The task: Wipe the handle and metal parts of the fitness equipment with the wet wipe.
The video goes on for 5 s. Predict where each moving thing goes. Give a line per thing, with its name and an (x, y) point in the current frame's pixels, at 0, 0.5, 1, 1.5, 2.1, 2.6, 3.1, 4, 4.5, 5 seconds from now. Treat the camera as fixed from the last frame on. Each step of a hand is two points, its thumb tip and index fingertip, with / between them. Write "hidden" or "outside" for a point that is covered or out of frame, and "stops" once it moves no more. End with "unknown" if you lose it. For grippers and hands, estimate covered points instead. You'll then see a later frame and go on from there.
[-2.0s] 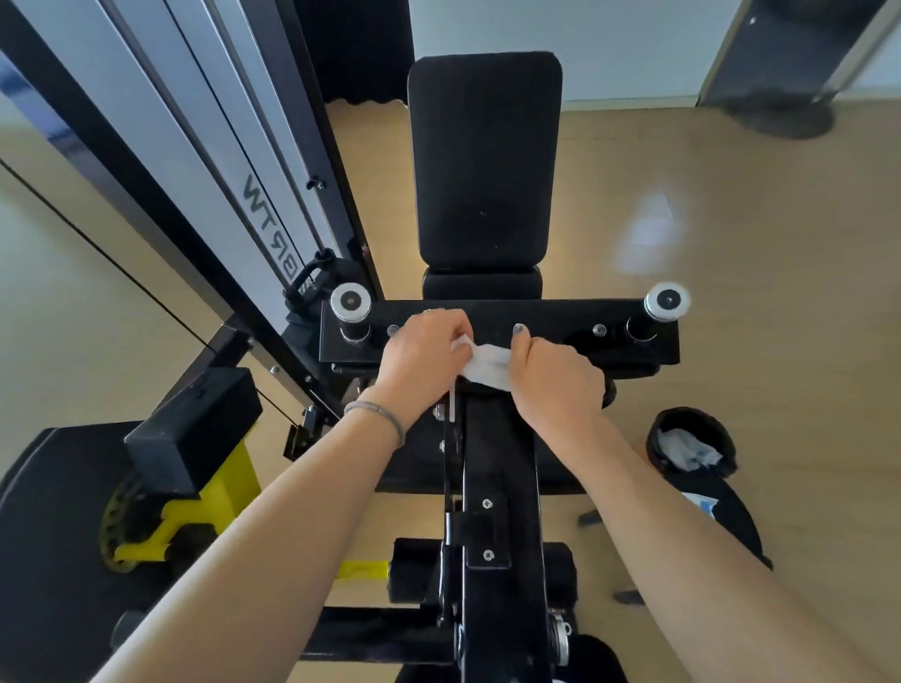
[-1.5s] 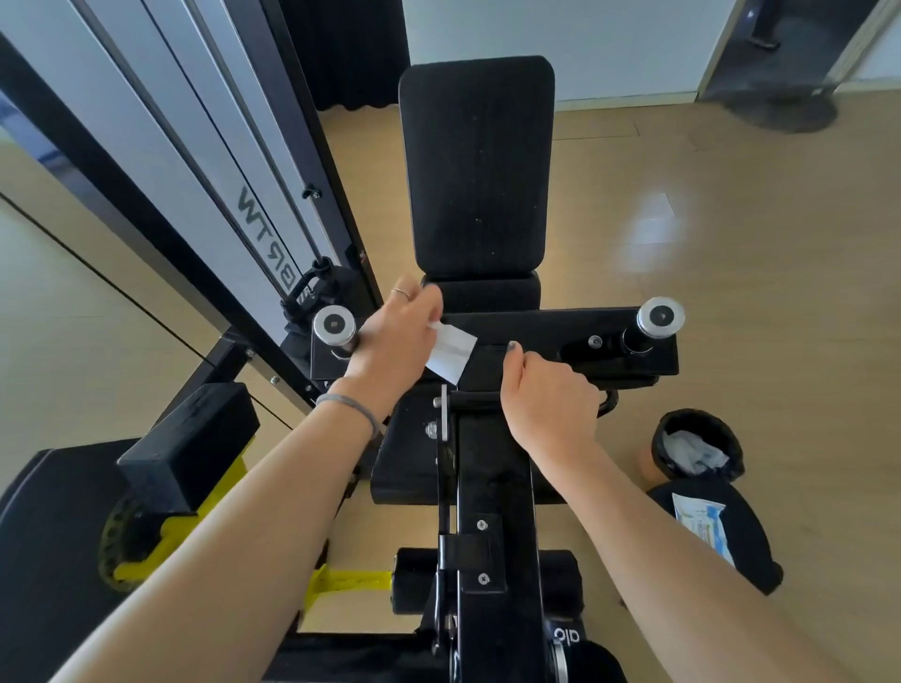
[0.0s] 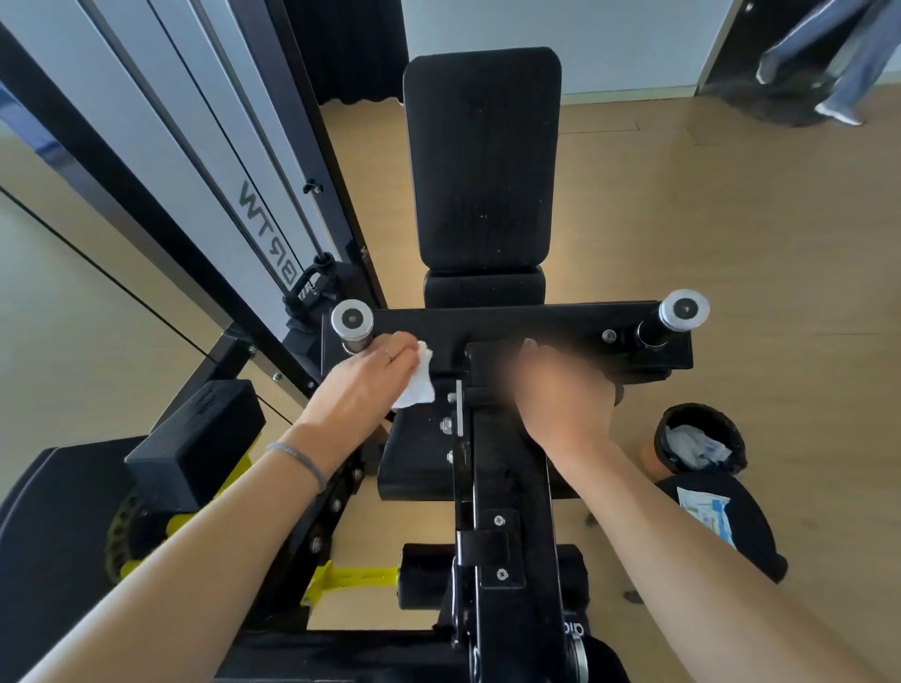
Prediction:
white wet wipe: (415, 377) (412, 379) (405, 377) (350, 367) (350, 334) (350, 300) (353, 299) (345, 357) (336, 320) (334, 329)
left hand: (397, 377)/(412, 364) (381, 384)/(405, 366) (382, 372)/(400, 369) (324, 336)/(328, 324) (391, 308)/(375, 302) (398, 286)/(358, 270) (405, 307)/(367, 292) (329, 340)/(357, 326) (322, 332)/(328, 332) (329, 334)/(336, 332)

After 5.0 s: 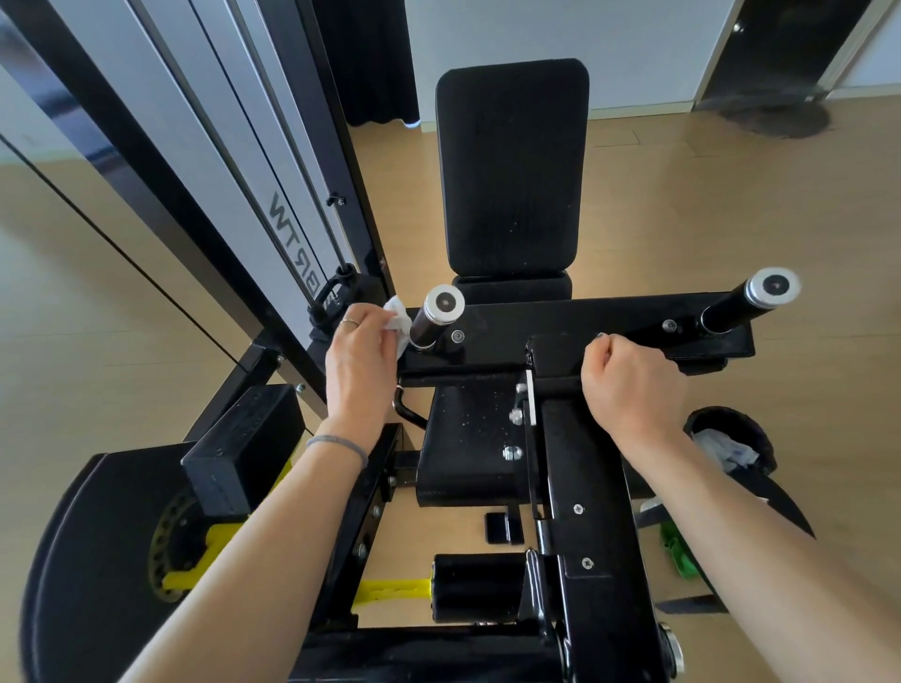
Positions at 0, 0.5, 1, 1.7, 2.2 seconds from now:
white wet wipe: (397, 324) (493, 342) (466, 323) (442, 361) (400, 378)
left hand: (393, 329)/(398, 327) (483, 372)/(486, 342) (438, 397)/(446, 332) (430, 389)/(432, 359) (407, 388)/(384, 373)

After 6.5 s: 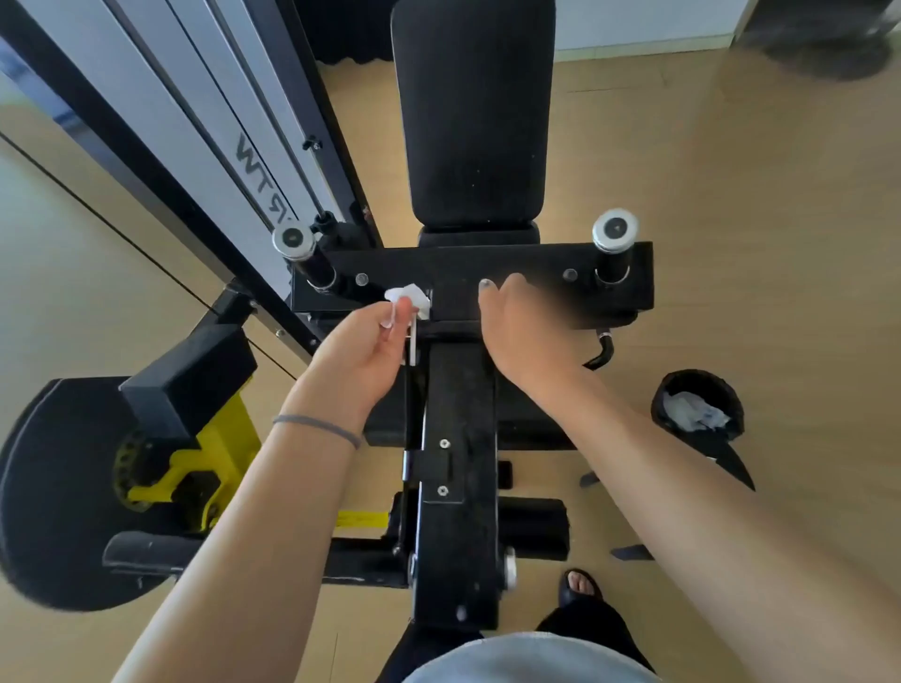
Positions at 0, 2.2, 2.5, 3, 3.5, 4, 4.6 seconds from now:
white wet wipe: (407, 300) (580, 329) (574, 329) (564, 330) (601, 318) (465, 373) (449, 411)
left hand: (400, 306)/(399, 306) (598, 331)/(584, 326) unknown
right hand: (490, 278)/(500, 309) (639, 264)/(617, 247) (637, 262)/(617, 246) (638, 262)/(621, 242) (643, 261)/(628, 242) (551, 390)/(530, 356) (447, 460)/(440, 404)

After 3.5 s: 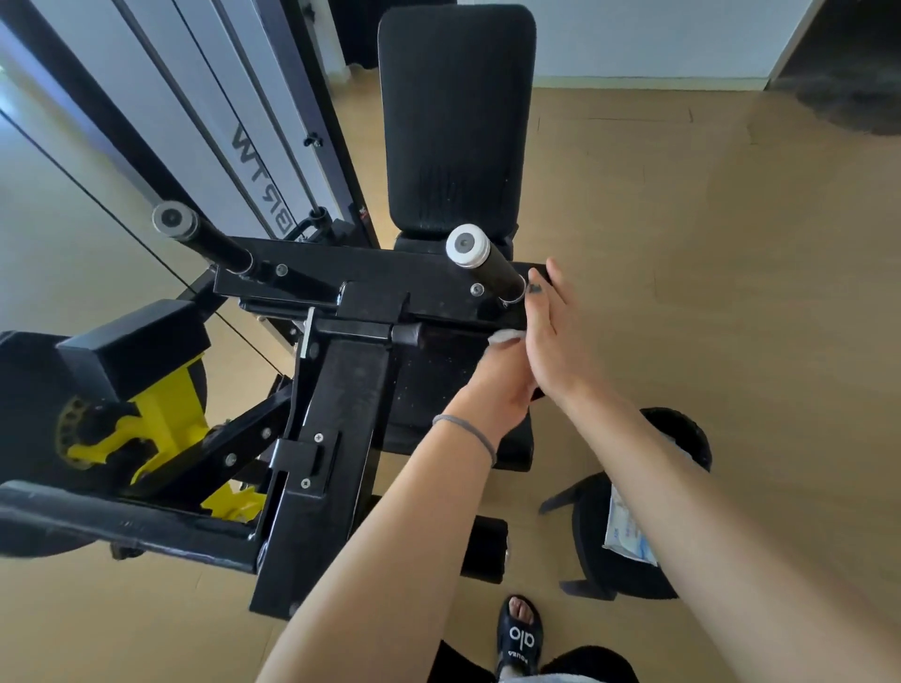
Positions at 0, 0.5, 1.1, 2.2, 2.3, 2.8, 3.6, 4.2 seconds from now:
white wet wipe: (505, 337) (343, 371) (322, 406) (327, 392) (339, 356) (345, 390) (418, 355) (403, 436)
left hand: (535, 347)/(538, 363) (315, 390)/(332, 383) (290, 422)/(298, 398) (312, 430)/(310, 403) (313, 431)/(312, 404) (310, 431)/(312, 404) stops
right hand: (539, 284)/(539, 264) (420, 399)/(415, 364) (303, 453)/(322, 399) (311, 448)/(344, 399) (321, 407)/(351, 372) (347, 422)/(353, 398) (419, 359)/(384, 361) (377, 439)/(373, 410)

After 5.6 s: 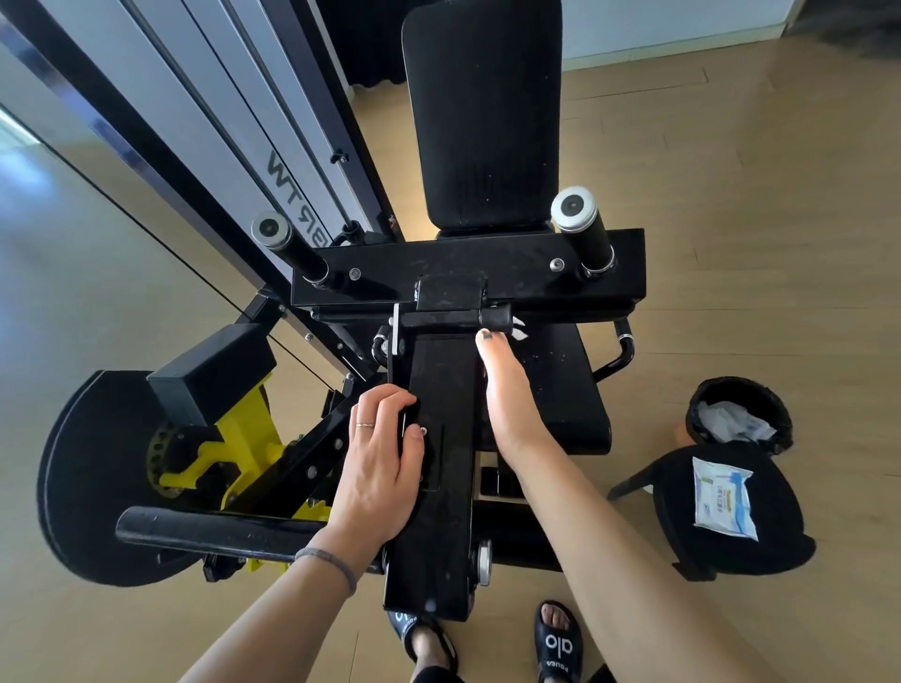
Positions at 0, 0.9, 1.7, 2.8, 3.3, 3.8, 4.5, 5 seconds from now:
white wet wipe: (517, 330) (457, 486) (463, 570) (432, 614) (435, 527) (374, 548) (303, 534) (299, 535)
left hand: (413, 424)/(417, 402) (410, 424)/(413, 401) (405, 591)/(424, 586) (400, 605)/(416, 580) (415, 539)/(427, 501) (360, 554)/(378, 512) (327, 565)/(296, 516) (304, 542)/(290, 511)
right hand: (475, 331)/(468, 309) (436, 557)/(433, 497) (501, 503)/(468, 524) (498, 506)/(453, 520) (500, 506)/(447, 514) (488, 505)/(495, 486) (417, 498)/(460, 457) (415, 496)/(460, 459)

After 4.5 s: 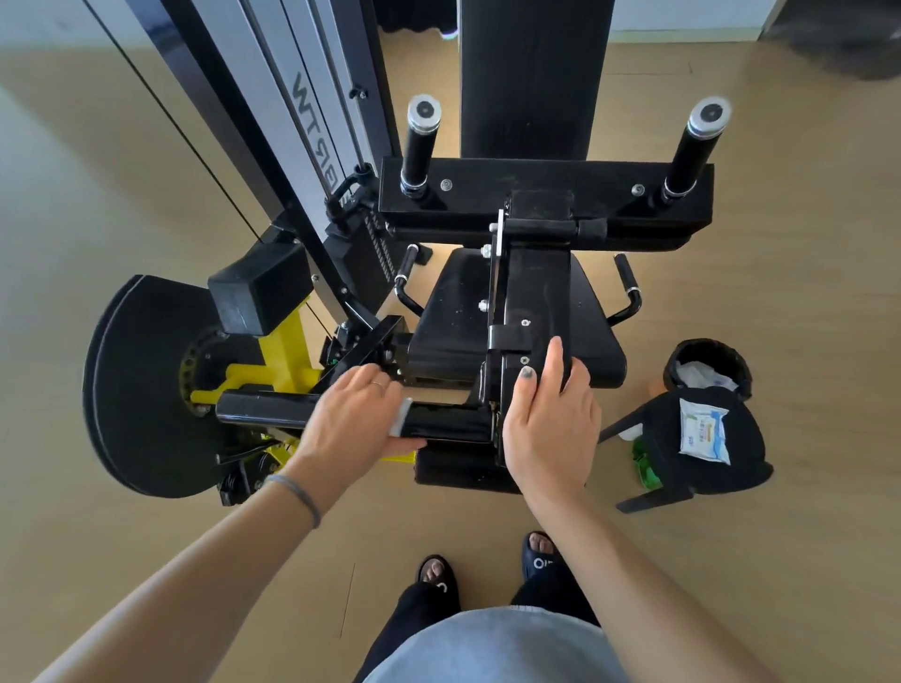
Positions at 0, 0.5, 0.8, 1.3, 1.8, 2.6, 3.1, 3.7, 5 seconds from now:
white wet wipe: (401, 417) (395, 419) (401, 415) (411, 410) (421, 416) (288, 412) (241, 410) (257, 411) (296, 444)
left hand: (429, 440)/(390, 404) (400, 424)/(384, 398) (431, 425)/(429, 411) (389, 416)/(393, 409) (392, 428)/(398, 421) (275, 438)/(281, 407) (252, 429)/(239, 402) (269, 420)/(264, 385) (308, 417)/(328, 410)
right hand: (533, 372)/(560, 344) (531, 370)/(560, 346) (528, 371)/(561, 346) (528, 370)/(562, 345) (530, 371)/(561, 345) (507, 365)/(542, 343) (345, 370)/(363, 414) (346, 367)/(363, 411) (345, 379)/(362, 413)

